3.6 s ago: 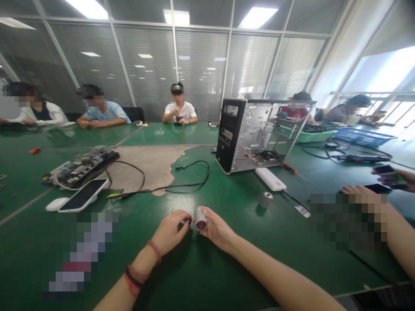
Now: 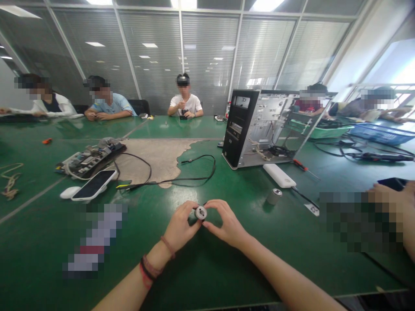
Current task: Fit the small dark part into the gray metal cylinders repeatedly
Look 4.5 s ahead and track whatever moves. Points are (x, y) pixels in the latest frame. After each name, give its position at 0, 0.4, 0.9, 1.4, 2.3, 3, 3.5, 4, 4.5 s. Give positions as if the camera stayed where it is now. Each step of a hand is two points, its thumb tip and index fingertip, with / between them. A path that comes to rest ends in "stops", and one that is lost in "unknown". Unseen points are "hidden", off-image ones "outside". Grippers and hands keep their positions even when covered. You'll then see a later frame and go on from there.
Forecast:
gray metal cylinder with red interior: (199, 214) (202, 217) (202, 217) (202, 218) (201, 218) (234, 202) (291, 214) (287, 214) (287, 214)
small dark metal part: (202, 213) (202, 213) (202, 212) (211, 206) hidden (209, 223) (209, 223) (209, 223) (237, 209)
left hand: (202, 219)/(202, 212) (202, 225)/(205, 216) (202, 226)/(204, 214) (201, 226)/(204, 217) (198, 226)/(201, 218) (189, 218)/(197, 215) (190, 218)/(197, 219) (190, 216)/(196, 215) (190, 216)/(195, 215)
right hand: (205, 224)/(205, 209) (210, 216)/(207, 207) (205, 216)/(203, 214) (212, 209)/(210, 208) (204, 227)/(201, 214) (235, 207)/(235, 195) (285, 215)/(290, 210) (237, 222)/(233, 212) (240, 210)/(239, 210)

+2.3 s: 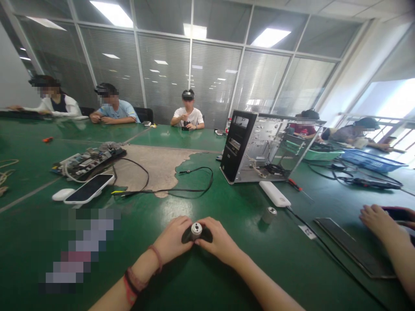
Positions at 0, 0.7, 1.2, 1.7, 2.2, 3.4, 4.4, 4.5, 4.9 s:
gray metal cylinder with red interior: (196, 232) (231, 216) (286, 235) (282, 234) stops
gray metal cylinder: (270, 215) (270, 215) (270, 215) (270, 215) (270, 215) (270, 215) (246, 204) (229, 207) (210, 228)
small dark metal part: hidden (204, 238) (204, 238) (204, 238) (232, 225) (281, 225) (284, 228) stops
left hand: (192, 240)/(196, 232) (184, 230)/(192, 229) (185, 231)/(191, 232) (185, 228)/(190, 228) (185, 229)/(190, 228) (188, 233)/(195, 230) (187, 231)/(193, 229) stops
right hand: (198, 242)/(196, 227) (231, 222)/(231, 210) (280, 235)/(285, 231) (231, 238)/(229, 228) (236, 226)/(234, 227) (285, 228)/(283, 223) (247, 206)/(246, 199) (233, 209)/(232, 199) (214, 224)/(216, 216)

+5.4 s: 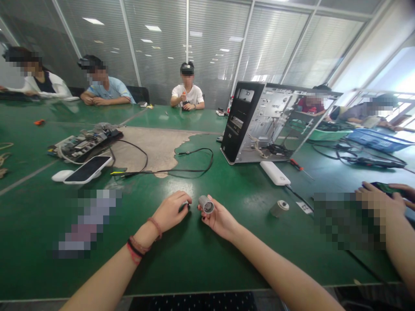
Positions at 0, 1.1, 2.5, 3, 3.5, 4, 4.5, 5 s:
gray metal cylinder: (206, 206) (202, 205) (196, 204) (192, 204) (191, 204) (195, 205) (196, 210) (196, 211)
left hand: (187, 206)/(192, 205) (188, 206)/(193, 207) (197, 210)/(197, 201) (193, 206)/(193, 198) (194, 207)/(193, 200) (195, 211)/(194, 202) (198, 217)/(199, 208) (196, 217)/(199, 210)
right hand: (208, 196)/(201, 201) (206, 198)/(204, 200) (204, 208)/(203, 198) (205, 206)/(202, 201) (206, 208)/(201, 203) (207, 207)/(202, 203) (205, 210)/(201, 204) (200, 209)/(196, 207)

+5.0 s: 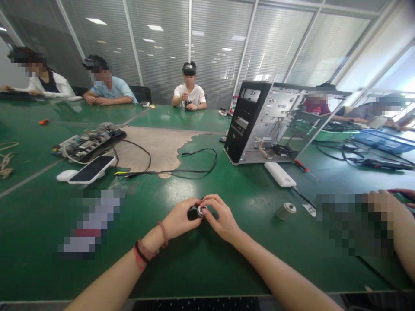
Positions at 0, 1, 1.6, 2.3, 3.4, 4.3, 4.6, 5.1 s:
gray metal cylinder: (200, 213) (201, 212) (200, 208) (277, 190) (279, 195) stops
small dark metal part: (202, 208) (208, 210) (209, 213) (210, 215) (210, 214) (281, 188) stops
left hand: (201, 218)/(204, 211) (188, 210)/(195, 206) (187, 207)/(194, 207) (186, 204)/(194, 201) (189, 205)/(197, 205) (190, 207)/(199, 202) (190, 208)/(198, 205) (190, 208)/(198, 208)
right hand: (206, 211)/(201, 209) (212, 214)/(205, 209) (198, 216)/(199, 205) (273, 189)/(277, 187) (211, 216)/(211, 214) (282, 189)/(282, 189) (283, 190)/(284, 190) (286, 211)/(290, 199)

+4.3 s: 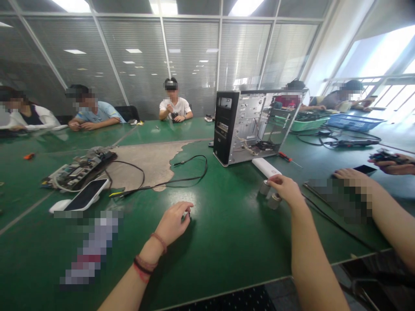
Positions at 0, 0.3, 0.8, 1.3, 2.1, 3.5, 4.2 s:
gray metal cylinder with red interior: (274, 201) (274, 201) (275, 201) (236, 203) (205, 209) (200, 217) (197, 213)
left hand: (187, 215)/(195, 208) (187, 216)/(194, 211) (187, 216)/(194, 214) (188, 216)/(195, 215) (189, 216)/(195, 215) (201, 223)/(198, 212) (199, 216)/(198, 206)
right hand: (269, 182)/(269, 182) (270, 182)/(271, 183) (275, 201)/(276, 190) (236, 200)/(238, 192) (204, 198)/(201, 205) (198, 218)/(201, 208) (201, 215)/(197, 201)

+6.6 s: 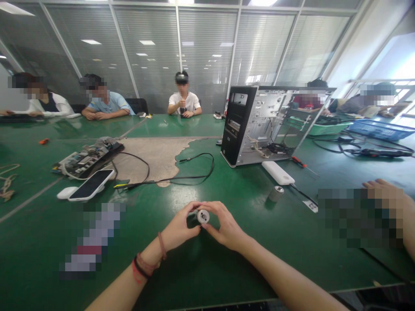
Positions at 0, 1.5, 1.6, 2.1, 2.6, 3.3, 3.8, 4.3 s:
gray metal cylinder with red interior: (202, 217) (200, 220) (201, 218) (200, 219) (200, 221) (233, 197) (289, 209) (290, 210)
small dark metal part: (204, 216) (208, 206) (209, 210) (208, 220) stops
left hand: (202, 228)/(206, 207) (199, 227)/(204, 216) (198, 227)/(203, 217) (197, 229)/(202, 218) (189, 220)/(199, 215) (191, 214)/(198, 214) stops
right hand: (205, 225)/(201, 208) (211, 209)/(207, 208) (211, 214)/(208, 214) (211, 222)/(207, 224) (207, 227)/(199, 210) (231, 203)/(231, 190) (288, 208)/(290, 201) (240, 216)/(238, 203)

